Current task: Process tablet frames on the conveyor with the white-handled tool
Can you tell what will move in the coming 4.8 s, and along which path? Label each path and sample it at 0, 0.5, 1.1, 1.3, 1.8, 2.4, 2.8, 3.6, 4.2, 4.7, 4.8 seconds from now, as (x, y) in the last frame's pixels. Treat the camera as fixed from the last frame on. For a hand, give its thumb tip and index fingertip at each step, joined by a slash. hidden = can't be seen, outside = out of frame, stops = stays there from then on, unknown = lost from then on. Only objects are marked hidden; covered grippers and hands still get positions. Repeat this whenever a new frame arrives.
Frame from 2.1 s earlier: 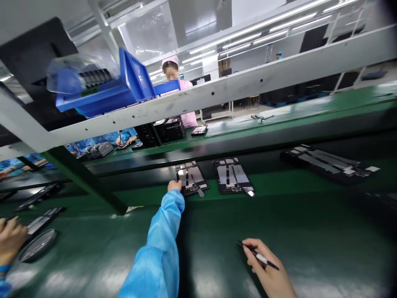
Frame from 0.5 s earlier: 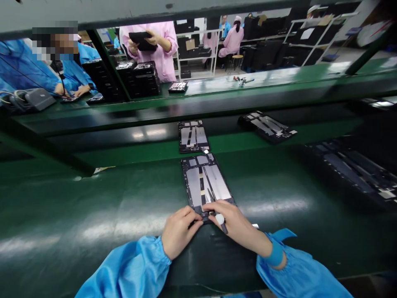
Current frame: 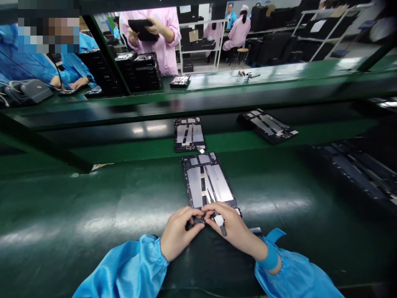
black tweezers with white grip: (219, 220) (218, 220) (217, 221) (216, 221) (232, 224) (238, 220) (228, 229) (223, 235) (231, 212) (212, 194) (210, 194)
left hand: (202, 222)/(204, 217) (201, 223)/(200, 225) (191, 232)/(201, 224) (190, 231)/(203, 222) (192, 232)/(202, 222) (190, 231)/(202, 222) (190, 231)/(200, 224) (198, 267)/(206, 264) (197, 258)/(206, 255) (192, 232)/(200, 225) (192, 231)/(200, 225)
right hand: (208, 217)/(201, 212) (209, 218)/(201, 210) (209, 218)/(200, 210) (208, 218)/(199, 210) (218, 220)/(213, 219) (224, 216)/(223, 220) (215, 226)/(209, 226) (209, 243)/(214, 245) (213, 219)/(220, 222) (199, 207)/(206, 206) (198, 208)/(205, 205)

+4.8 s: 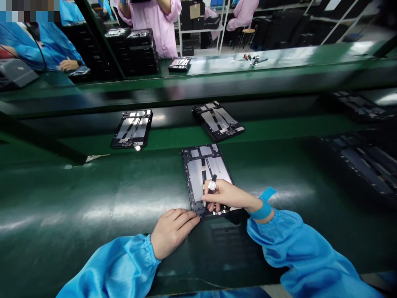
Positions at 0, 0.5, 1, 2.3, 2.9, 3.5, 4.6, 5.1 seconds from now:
black tweezers with white grip: (212, 187) (211, 188) (212, 188) (228, 194) (230, 194) (229, 193) (253, 194) (242, 186)
open black tablet frame with silver panel: (207, 179) (208, 178) (208, 178) (209, 178) (210, 177) (210, 177) (220, 163) (207, 118)
left hand: (192, 224)/(200, 218) (192, 224)/(199, 218) (192, 224)/(200, 218) (193, 223)/(201, 217) (194, 222)/(201, 217) (193, 221)/(204, 214) (214, 197)/(216, 187) (187, 132)/(184, 126)
right hand: (198, 202)/(206, 199) (198, 203)/(205, 200) (198, 203)/(205, 201) (214, 200)/(219, 200) (214, 200)/(220, 201) (215, 199)/(220, 202) (238, 185)/(234, 186) unknown

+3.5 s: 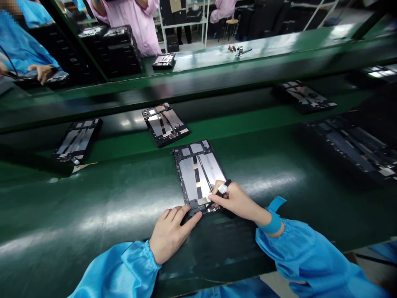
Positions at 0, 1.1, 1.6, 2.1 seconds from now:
black tweezers with white grip: (222, 190) (245, 188) (234, 181) (225, 175)
open black tablet frame with silver panel: (200, 175) (210, 160) (193, 115) (186, 117)
open black tablet frame with silver panel: (165, 124) (165, 124) (165, 124) (137, 132)
left hand: (189, 222)/(199, 213) (208, 194)/(209, 184) (176, 132)/(172, 126) (126, 137)/(122, 137)
right hand: (208, 196)/(214, 199) (229, 180)/(226, 182) unknown

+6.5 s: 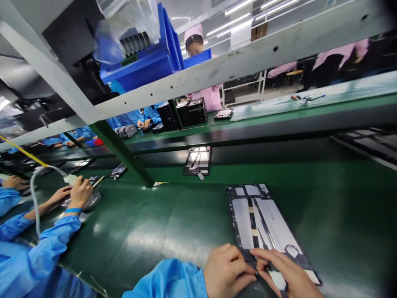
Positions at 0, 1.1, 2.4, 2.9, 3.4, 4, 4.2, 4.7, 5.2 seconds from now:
black tweezers with white grip: hidden (283, 277) (311, 284) (296, 291) outside outside outside (295, 249) (266, 233)
open black tablet frame with silver panel: (265, 232) (260, 219) (260, 221) (261, 220) (261, 222) (261, 222) (261, 222) (261, 222) (258, 219)
left hand: (257, 279)/(252, 271) (241, 270)/(255, 267) (243, 271)/(255, 268) (239, 270)/(251, 269) outside outside outside outside (243, 276)/(251, 273)

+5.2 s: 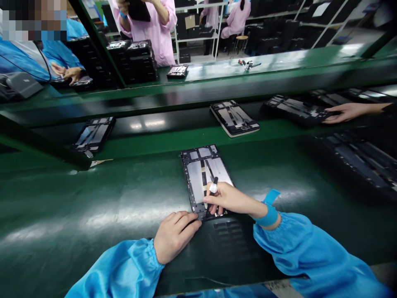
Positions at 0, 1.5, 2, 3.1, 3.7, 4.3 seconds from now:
black tweezers with white grip: (213, 189) (216, 187) (228, 195) (230, 193) (231, 191) (198, 181)
open black tablet frame with silver panel: (207, 180) (207, 179) (209, 178) (214, 176) (217, 176) (170, 189)
left hand: (195, 228)/(201, 223) (193, 229)/(203, 220) (191, 226)/(202, 219) (194, 224)/(206, 216) (198, 223)/(209, 214) (184, 214)/(184, 200)
right hand: (199, 202)/(207, 202) (203, 198)/(209, 199) (214, 201)/(219, 204) (216, 199)/(221, 203) (218, 195)/(223, 200) (188, 182)/(189, 185)

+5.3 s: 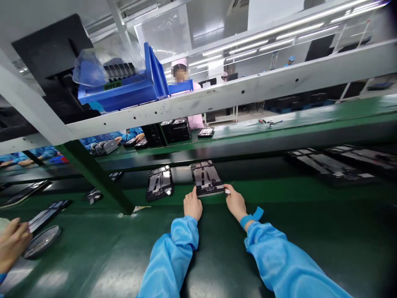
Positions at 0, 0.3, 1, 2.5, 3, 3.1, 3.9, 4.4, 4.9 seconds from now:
black tweezers with white grip: (227, 191) (244, 199) outside (251, 297) (249, 294) (248, 294) outside outside outside
open black tablet frame with silver panel: (207, 178) (215, 189) (247, 250) (249, 241) (260, 247) (257, 246) (242, 242) (236, 243) (237, 244)
left hand: (196, 200)/(196, 187) (196, 201)/(196, 191) (222, 297)/(225, 275) outside unknown
right hand: (228, 193)/(225, 187) (239, 193)/(237, 193) outside (241, 294)/(232, 284) (245, 294)/(228, 276) (247, 296)/(228, 277) (249, 294)/(232, 280) outside/(253, 293) (268, 295)/outside

